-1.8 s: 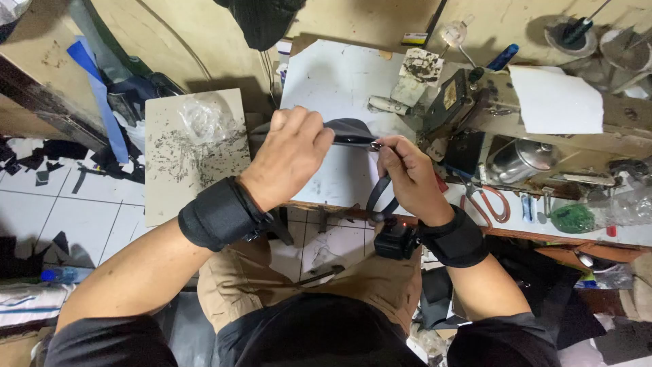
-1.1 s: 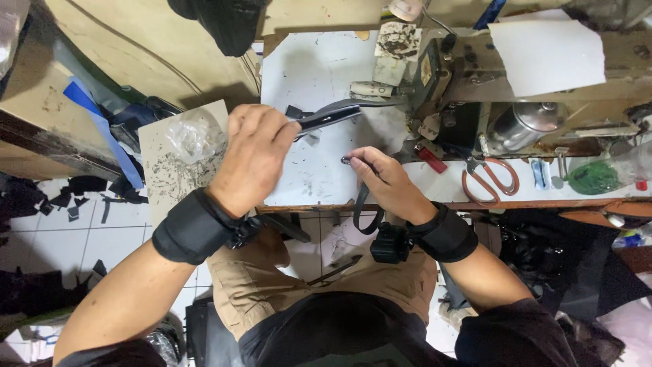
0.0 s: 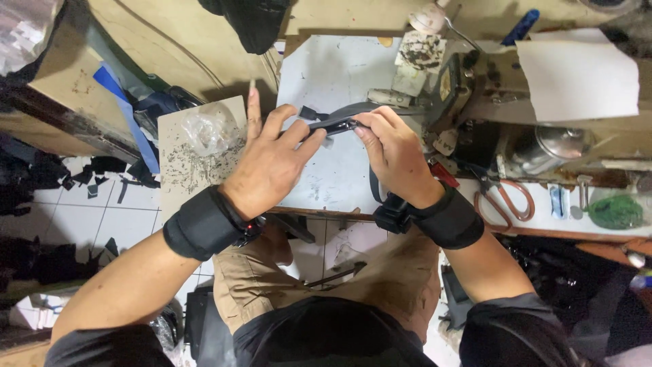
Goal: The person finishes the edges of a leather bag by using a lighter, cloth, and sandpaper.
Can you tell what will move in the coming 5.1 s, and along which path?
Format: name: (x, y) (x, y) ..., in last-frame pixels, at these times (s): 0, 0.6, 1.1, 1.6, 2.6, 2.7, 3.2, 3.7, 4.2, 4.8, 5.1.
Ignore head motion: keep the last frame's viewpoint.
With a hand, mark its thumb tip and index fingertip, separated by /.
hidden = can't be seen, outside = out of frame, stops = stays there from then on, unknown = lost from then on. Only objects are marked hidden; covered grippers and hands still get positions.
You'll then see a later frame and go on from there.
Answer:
black leather clutch bag: (332, 120) (333, 116) (337, 117) (337, 115) (341, 112) (341, 111) (331, 107) (325, 110) (333, 109) stops
black wrist strap with metal clasp: (375, 183) (359, 185) (368, 182) (359, 184) (385, 163) (384, 163) (370, 157) (373, 152) (376, 147) (370, 149) (364, 151)
left hand: (298, 152)/(319, 128) (308, 140)/(324, 123) (306, 140)/(331, 124) (318, 140)/(323, 132) (311, 137)/(315, 131) (312, 136)/(316, 129) (305, 137)/(319, 124) (312, 133)/(327, 117) (316, 117)/(332, 97) (326, 100)/(329, 105) (327, 96)/(327, 101)
right hand: (359, 129)/(356, 119) (336, 143)/(333, 131) (342, 138)/(339, 153) (337, 143)/(336, 130) (368, 119)/(363, 105) (365, 117)/(359, 101) (349, 104)/(348, 94) (354, 122)/(346, 113) (348, 107)/(343, 102) (338, 109)/(333, 100) (338, 110)/(334, 94)

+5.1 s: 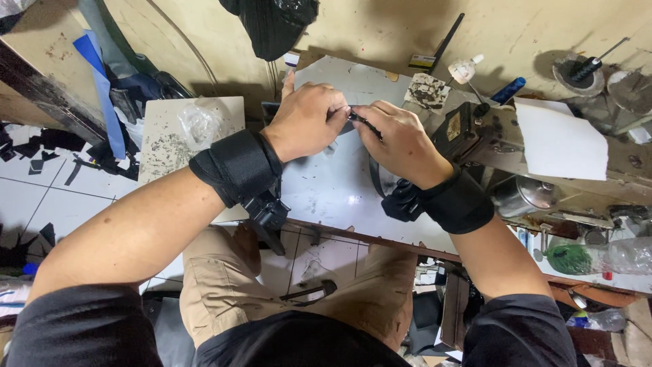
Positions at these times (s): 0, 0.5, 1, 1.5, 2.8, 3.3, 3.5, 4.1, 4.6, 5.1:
black leather clutch bag: (344, 124) (341, 123) (341, 119) (347, 118) (266, 142) (271, 180) (278, 209) (291, 207) (292, 202) (294, 193)
black wrist strap with metal clasp: (375, 168) (371, 170) (359, 174) (374, 172) (122, 155) (132, 182) (165, 204) (177, 210) (178, 203) (181, 198)
left hand: (344, 112)/(341, 118) (328, 112)/(326, 116) (333, 116)/(325, 117) (335, 120)/(330, 119) (198, 147)/(202, 135) (196, 166)/(207, 163) (217, 193)/(223, 199) (221, 199)/(234, 205) (233, 192)/(243, 190) (238, 185)/(243, 188)
right hand: (357, 127)/(354, 112) (356, 128)/(353, 111) (363, 127)/(361, 124) (369, 126)/(360, 115) (341, 135)/(331, 125) (334, 170)/(326, 157) (331, 206)/(326, 198) (348, 213)/(345, 197) (344, 201)/(355, 178) (366, 197)/(368, 167)

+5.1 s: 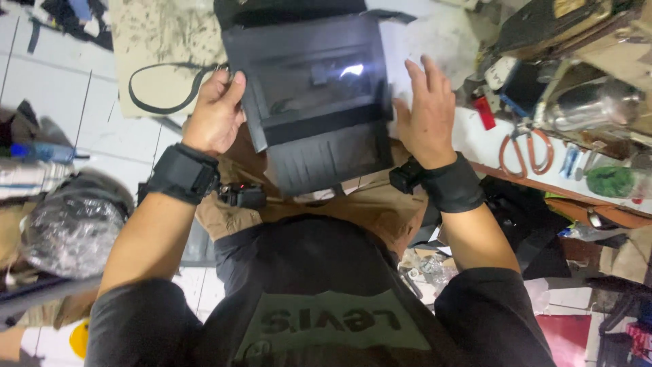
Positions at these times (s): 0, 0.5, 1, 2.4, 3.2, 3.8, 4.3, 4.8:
black leather clutch bag: (311, 92) (308, 89) (309, 82) (303, 131) (296, 122) (301, 126) (314, 109) (323, 102)
black wrist strap with metal clasp: (168, 88) (167, 88) (168, 80) (181, 86) (179, 72) (175, 78) (184, 80) (146, 36)
white wiping cloth: (443, 46) (427, 63) (303, 112) (341, 41) (407, 96) (441, 14) (443, 36) (443, 36)
left hand: (240, 76)/(246, 80) (247, 85)/(250, 81) (254, 92)/(247, 87) (248, 110)/(247, 119) (244, 101)/(249, 101) (241, 101)/(240, 111) (250, 103)/(254, 98) (263, 96)/(248, 68)
right hand: (399, 103)/(410, 61) (431, 91)/(431, 84) (331, 152)/(298, 137) (373, 42)/(358, 32) (427, 84)/(424, 91) (429, 67)/(417, 40) (383, 136)/(380, 131) (395, 99)/(407, 74)

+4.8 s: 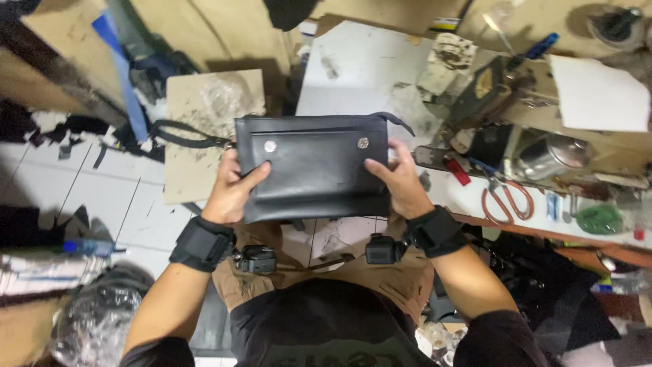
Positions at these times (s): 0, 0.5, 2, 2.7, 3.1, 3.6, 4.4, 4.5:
black leather clutch bag: (313, 168) (309, 144) (224, 152) (196, 201) (206, 199) (217, 173) (157, 174) (161, 178)
black wrist strap with metal clasp: (186, 135) (198, 148) hidden (84, 243) (103, 254) (146, 239) (58, 272) (62, 269)
white wiping cloth: (413, 110) (413, 110) (413, 110) (428, 111) (404, 114) (238, 188) (398, 132) (362, 160)
left hand: (267, 167)/(256, 149) (249, 158)/(254, 136) (221, 225)/(241, 208) (108, 213)/(160, 187) (121, 224)/(175, 192) (162, 215)/(202, 188) (74, 239)/(103, 191) (76, 236)/(105, 190)
right hand: (369, 161)/(377, 142) (373, 145)/(374, 123) (212, 238)/(202, 179) (406, 140)/(421, 107) (398, 126)/(406, 122) (263, 197)/(241, 185) (408, 143)/(384, 125) (376, 182)/(350, 161)

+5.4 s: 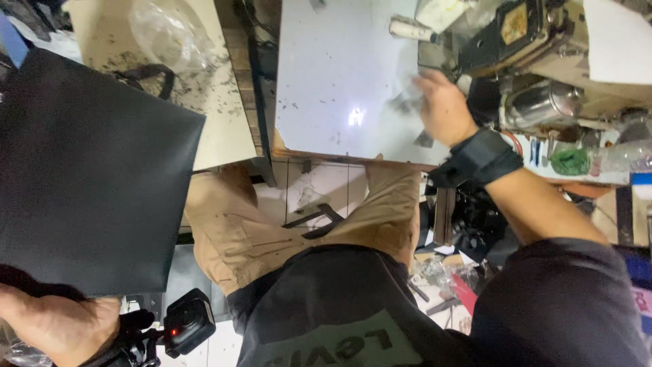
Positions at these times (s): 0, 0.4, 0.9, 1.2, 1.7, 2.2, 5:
black leather clutch bag: (92, 178) (65, 192) (83, 172) (87, 162) (83, 144) (273, 184) hidden
white wiping cloth: (410, 94) (341, 45) (374, 73) (400, 144) (416, 88) (499, 96) (499, 96)
left hand: (2, 284)/(34, 227) outside (2, 273)/(58, 244) (20, 232)/(76, 245) outside/(26, 214) (89, 245)/(135, 179) (129, 170)/(122, 167)
right hand: (422, 98)/(411, 81) (356, 60)/(330, 33) (396, 78)/(377, 63) (419, 149)/(395, 151) (429, 109)/(416, 70) (398, 154)/(383, 97) (492, 319)/(487, 324)

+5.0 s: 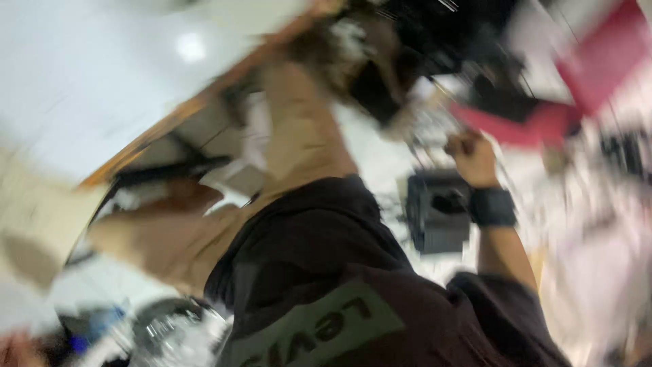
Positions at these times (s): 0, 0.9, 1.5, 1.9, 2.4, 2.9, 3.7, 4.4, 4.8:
black leather clutch bag: hidden (189, 296) (201, 282) (176, 319) outside outside outside outside outside
left hand: (30, 308)/(27, 309) (202, 305)/(186, 315) (208, 286)/(194, 296) (175, 346)/(168, 346) outside outside outside outside outside
right hand: (448, 138)/(450, 145) (133, 133)/(111, 112) (179, 130)/(147, 103) (141, 145)/(107, 121) outside unknown

